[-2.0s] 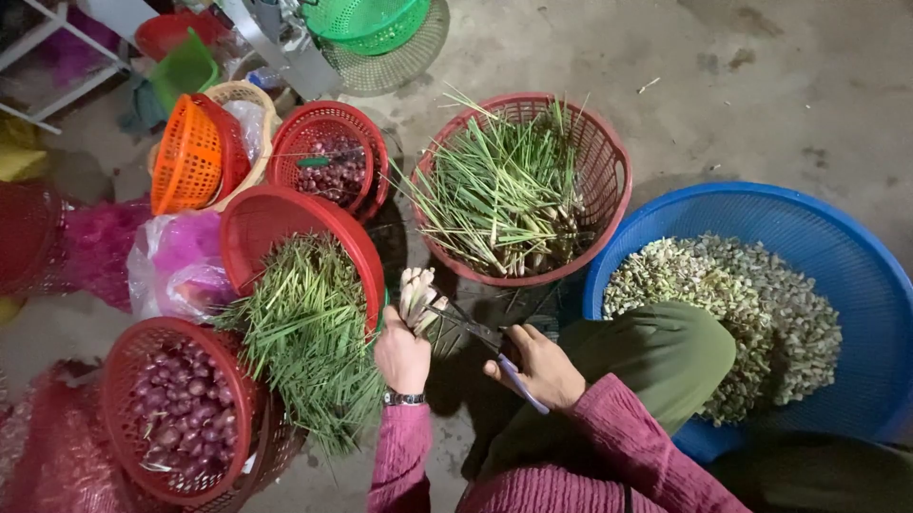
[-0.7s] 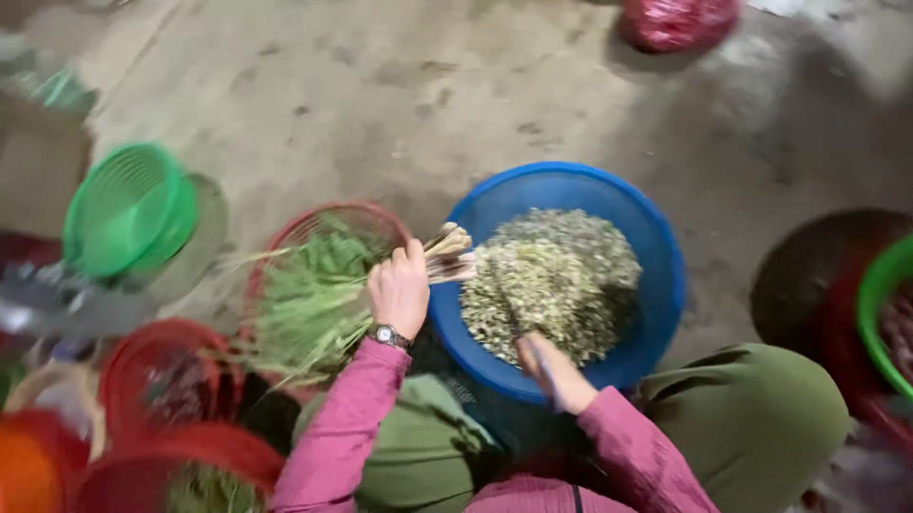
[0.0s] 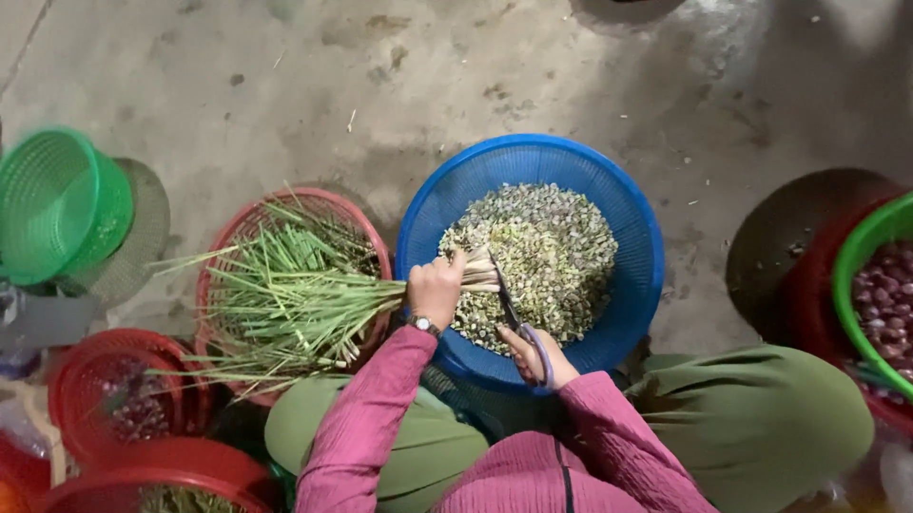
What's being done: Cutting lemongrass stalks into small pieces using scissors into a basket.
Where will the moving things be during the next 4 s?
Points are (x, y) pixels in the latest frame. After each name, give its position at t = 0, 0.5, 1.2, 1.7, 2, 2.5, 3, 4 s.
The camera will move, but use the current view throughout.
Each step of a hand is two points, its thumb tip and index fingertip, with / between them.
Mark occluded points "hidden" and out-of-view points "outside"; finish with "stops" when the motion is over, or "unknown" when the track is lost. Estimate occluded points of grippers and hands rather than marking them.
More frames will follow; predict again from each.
bunch of lemongrass stalks: (388, 292) (398, 294) (394, 291) (393, 293) (401, 306) (397, 303) (399, 299) (406, 292)
left hand: (448, 263)/(458, 252) (462, 271)/(469, 265) (460, 273)/(466, 272) (450, 262)/(458, 254) (459, 274)/(464, 271) (459, 279)/(464, 277) (460, 280)/(467, 278) (471, 284)/(477, 286)
right hand: (503, 332)/(517, 358) (504, 332)/(519, 366) (504, 326)/(521, 360) (504, 322)/(504, 357) (501, 315)/(500, 353) (496, 342)/(506, 366) (502, 352)/(510, 372) (507, 341)/(517, 361)

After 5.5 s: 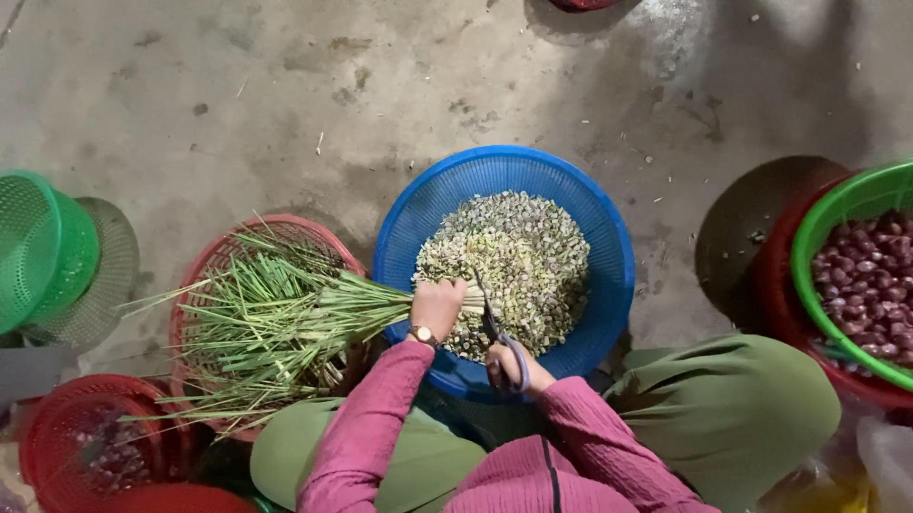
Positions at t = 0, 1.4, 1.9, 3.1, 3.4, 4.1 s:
scissors with purple handles: (494, 328) (495, 324) (502, 322) (544, 279) (539, 269) (517, 301)
bunch of lemongrass stalks: (389, 305) (399, 316) (410, 313) (435, 310) (469, 311) (358, 282)
left hand: (450, 288)/(454, 286) (457, 292)/(459, 288) (469, 294)/(473, 289) (472, 298)/(479, 269) (508, 320)/(511, 300) (411, 281)/(407, 243)
right hand: (486, 361)/(491, 379) (478, 335)/(488, 375) (486, 340)/(491, 355) (513, 290)/(526, 300) (524, 294)/(540, 290) (499, 314)/(510, 333)

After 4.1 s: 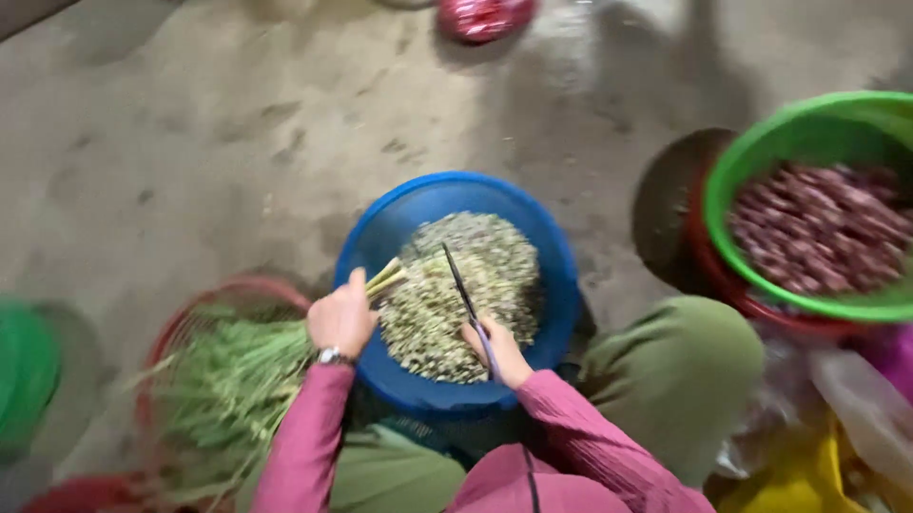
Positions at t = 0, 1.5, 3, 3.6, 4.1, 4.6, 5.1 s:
scissors with purple handles: (472, 313) (445, 339) (481, 313) (453, 322) (453, 325) (451, 325) (445, 327)
bunch of lemongrass stalks: (314, 328) (339, 355) (396, 287) (398, 315) (413, 337) (419, 335) (304, 339)
left hand: (368, 315)/(357, 279) (397, 324)/(401, 325) (420, 268)/(419, 264) (413, 277)/(410, 272) (421, 296)/(418, 290) (428, 294)/(423, 289) (341, 301)/(343, 269)
right hand: (457, 329)/(472, 345) (439, 367)/(447, 380) (470, 331)/(470, 343) (441, 329)/(458, 347) (439, 334)/(456, 359) (438, 335)/(457, 360) (444, 335)/(443, 351)

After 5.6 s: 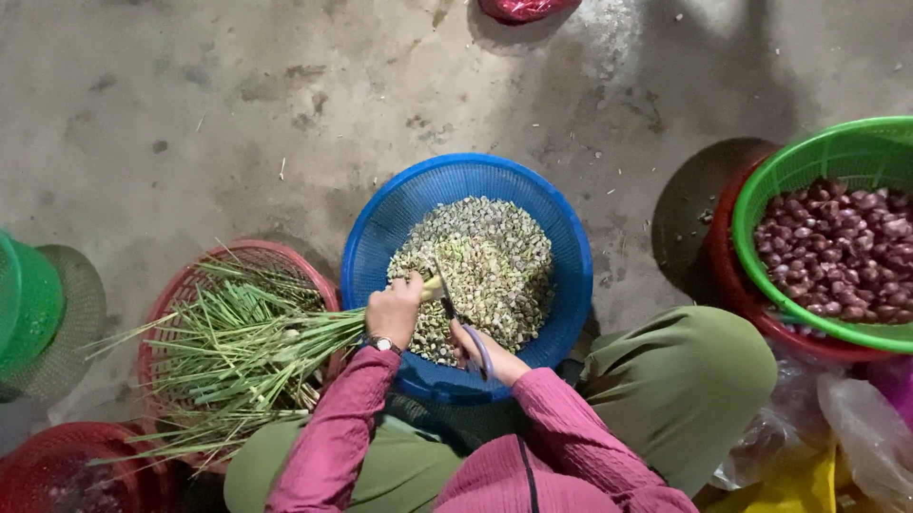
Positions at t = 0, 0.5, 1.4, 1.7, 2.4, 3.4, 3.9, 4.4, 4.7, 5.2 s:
scissors with purple handles: (455, 315) (455, 325) (461, 324) (463, 324) (452, 320) (466, 319) (469, 326) (493, 294) (491, 284) (503, 289)
bunch of lemongrass stalks: (352, 322) (356, 318) (369, 323) (366, 317) (361, 317) (381, 316) (374, 315) (395, 338) (425, 345) (405, 337)
left hand: (409, 287)/(413, 274) (406, 292)/(413, 284) (422, 299)/(428, 298) (413, 294)/(419, 295) (408, 290)/(413, 280) (426, 291)/(425, 292) (423, 295)/(421, 297) (445, 318)/(449, 310) (472, 342)/(463, 328) (457, 333)/(454, 327)
right hand: (450, 321)/(453, 354) (448, 347)/(457, 366) (451, 340)/(458, 361) (457, 347)/(463, 361) (452, 324)/(453, 357) (461, 337)/(463, 350) (459, 338)/(474, 357) (464, 300)/(482, 311) (469, 304)/(488, 306) (484, 298)/(495, 307)

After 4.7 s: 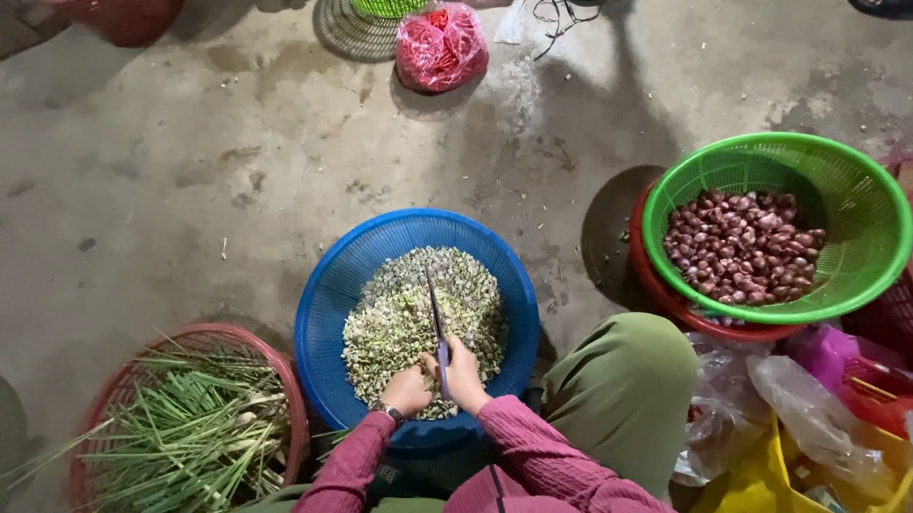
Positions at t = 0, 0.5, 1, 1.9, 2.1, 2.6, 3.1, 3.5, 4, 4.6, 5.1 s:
scissors with purple handles: (439, 333) (452, 336) (446, 339) (415, 373) (414, 368) (421, 379) (424, 378) (424, 386) (427, 383) (575, 160) (690, 67)
bunch of lemongrass stalks: (382, 406) (361, 401) (324, 381) (322, 387) (323, 389) (323, 381) (339, 389) stops
left hand: (429, 395)/(420, 383) (414, 388)/(410, 383) (370, 360)/(370, 362) (367, 357)/(372, 362) (366, 358)/(372, 362) (366, 355)/(368, 362) (387, 367)/(382, 371) (374, 367)/(370, 372) (383, 373)/(376, 375) (382, 359)/(384, 365) (378, 370)/(379, 366)
right hand: (421, 356)/(439, 356) (435, 348)/(447, 355) (429, 347)/(437, 366) (406, 380)/(419, 407) (411, 380)/(425, 377) (419, 404)/(422, 407) (415, 391)/(427, 407) (422, 403)/(429, 414) (423, 400)/(434, 414) (556, 165)/(542, 217) (698, 43)/(657, 55)

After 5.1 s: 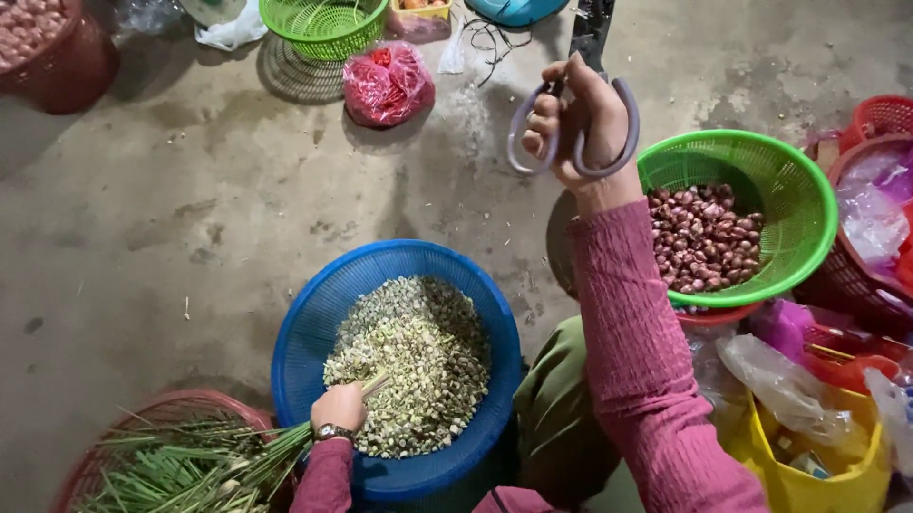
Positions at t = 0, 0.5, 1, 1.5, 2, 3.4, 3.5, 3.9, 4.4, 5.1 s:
scissors with purple handles: (582, 78) (423, 292) (392, 402) (396, 404) (401, 405) (405, 417) (405, 416) (415, 416) (417, 391) (402, 398)
bunch of lemongrass stalks: (311, 429) (294, 425) (298, 432) (315, 439) (325, 438) (314, 421) (315, 420) (313, 422) (317, 419) (163, 447)
left hand: (355, 405)/(356, 400) (339, 393)/(337, 390) (333, 393)/(339, 397) (354, 398)/(362, 404) (364, 402)/(369, 407) (353, 392)/(355, 398) (358, 390)/(358, 395) (364, 418)/(360, 408) (345, 378)/(344, 373) (199, 392)/(189, 376)
right hand: (583, 58)/(553, 71) (431, 292)/(421, 307) (392, 406)/(394, 422) (391, 425)/(399, 433) (391, 421)/(400, 436) (404, 436)/(411, 446) (405, 436)/(413, 445) (410, 435)/(419, 448) (403, 401)/(415, 415) (389, 414)/(404, 421)

